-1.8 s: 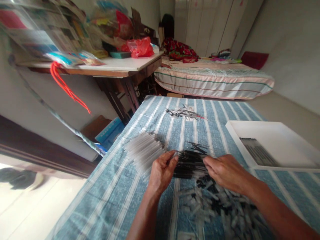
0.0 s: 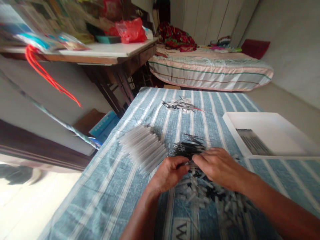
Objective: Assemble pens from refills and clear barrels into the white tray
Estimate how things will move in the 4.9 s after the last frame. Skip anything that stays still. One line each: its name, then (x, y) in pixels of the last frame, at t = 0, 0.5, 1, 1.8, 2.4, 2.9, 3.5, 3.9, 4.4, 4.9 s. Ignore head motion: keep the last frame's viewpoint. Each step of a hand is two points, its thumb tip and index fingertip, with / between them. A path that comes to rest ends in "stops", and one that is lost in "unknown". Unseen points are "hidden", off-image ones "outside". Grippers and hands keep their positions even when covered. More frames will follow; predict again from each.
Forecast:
clear pen barrel: (183, 164) (180, 157) (184, 159) (188, 160) (189, 160) (188, 162) (190, 165) (190, 165) (190, 166) (189, 167)
small black pen tip: hidden hidden (193, 156) (192, 157) (193, 158) (191, 159) (194, 164) (193, 164) (193, 165) (192, 166)
left hand: (190, 168)/(193, 172) (186, 159)/(188, 153) (191, 164)/(194, 161) (193, 164)/(198, 172) (193, 164)/(195, 171) (193, 165)/(194, 171) (196, 168)/(194, 166) (196, 167)/(192, 167) (198, 169)/(193, 168) (195, 173)/(192, 168)
right hand: (202, 162)/(198, 167) (192, 171)/(186, 171) (196, 156)/(194, 156) (195, 157)/(192, 156) (195, 158)/(193, 157) (193, 160)/(191, 160) (196, 164)/(194, 167) (195, 163)/(193, 166) (195, 165)/(193, 166) (193, 165)/(196, 173)

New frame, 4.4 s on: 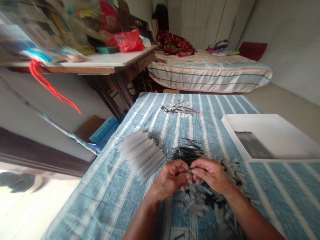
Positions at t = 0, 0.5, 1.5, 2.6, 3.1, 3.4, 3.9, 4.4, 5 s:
clear pen barrel: (186, 173) (187, 174) (188, 173) (191, 173) (183, 162) (176, 157) (175, 155) (174, 156) (172, 158)
small black pen tip: (190, 171) (190, 172) (191, 172) (195, 171) (188, 156) (178, 149) (175, 147) (175, 146) (173, 145)
left hand: (195, 176)/(191, 174) (193, 179)/(190, 174) (193, 180)/(190, 175) (190, 178)/(192, 182) (185, 167)/(182, 173) (179, 160)/(175, 167) (177, 158)/(174, 165) (179, 158)/(175, 166) (176, 155)/(173, 164)
right hand: (192, 171)/(191, 172) (190, 171)/(194, 179) (191, 172)/(196, 181) (194, 167)/(203, 179) (198, 162)/(202, 171) (195, 169)/(196, 173) (195, 180)/(198, 182) (195, 183)/(194, 180) (187, 190)/(190, 192)

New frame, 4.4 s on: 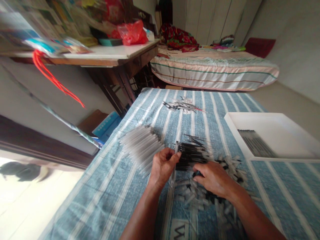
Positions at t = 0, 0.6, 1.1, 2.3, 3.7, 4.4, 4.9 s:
clear pen barrel: (176, 151) (174, 153) (173, 159) (176, 159) (184, 150) (277, 135) (278, 137)
small black pen tip: (177, 141) (175, 140) (171, 140) (161, 141) (168, 142) hidden hidden
left hand: (181, 153)/(177, 161) (178, 150)/(175, 159) (179, 151)/(175, 158) (176, 150)/(174, 154) (184, 151)/(183, 155) (188, 153)/(185, 156) (183, 151)/(179, 152)
right hand: (195, 177)/(195, 175) (188, 185)/(190, 187) (189, 181)/(189, 181) (189, 176)/(192, 179) (191, 163)/(193, 169) (268, 140)/(268, 145) (270, 144)/(274, 149)

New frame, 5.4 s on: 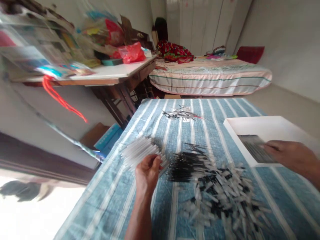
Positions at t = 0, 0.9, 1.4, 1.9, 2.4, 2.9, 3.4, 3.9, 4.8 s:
clear pen barrel: hidden hidden hidden (169, 168) (183, 167) (186, 170) (189, 174) (191, 177) (193, 180)
left hand: (160, 157)/(161, 159) (164, 172)/(165, 174) (164, 169)/(165, 174) (176, 167)/(175, 169) (185, 172)/(185, 171) (188, 176)/(190, 174) (190, 180)/(194, 179) (192, 183)/(195, 182) (194, 185)/(197, 186)

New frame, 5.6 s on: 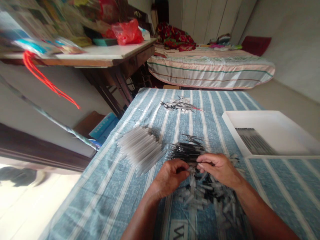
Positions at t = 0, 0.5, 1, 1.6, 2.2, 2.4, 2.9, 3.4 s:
clear pen barrel: (187, 169) (187, 170) (192, 182) (190, 178) (187, 172) stops
left hand: (188, 175)/(191, 175) (188, 175)/(191, 176) (193, 189)/(197, 188) (191, 185)/(192, 186) (187, 177)/(188, 179) (186, 175)/(188, 178) stops
right hand: (201, 165)/(197, 164) (201, 165)/(199, 165) (201, 167)/(201, 171) (201, 169)/(201, 173) (199, 176)/(199, 177) (199, 176)/(199, 178) (198, 177)/(198, 178) (198, 177)/(200, 181)

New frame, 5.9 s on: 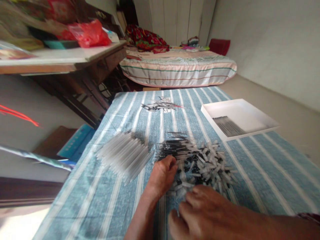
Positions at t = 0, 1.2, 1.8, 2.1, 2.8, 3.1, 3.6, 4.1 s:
clear pen barrel: (174, 163) (175, 165) (175, 164) (175, 164) (179, 165) stops
left hand: (174, 166)/(176, 169) (174, 168)/(175, 170) (174, 168)/(176, 170) (174, 167)/(176, 170) (181, 170)/(182, 170) (182, 170)/(182, 170) (184, 171)/(183, 171) (184, 171)/(184, 171)
right hand: (182, 234)/(183, 231) (197, 162)/(196, 163) (196, 162)/(194, 164) (194, 161)/(189, 161) (193, 160)/(190, 159) (192, 164)/(191, 164) (190, 162)/(189, 160) (190, 162)/(190, 160)

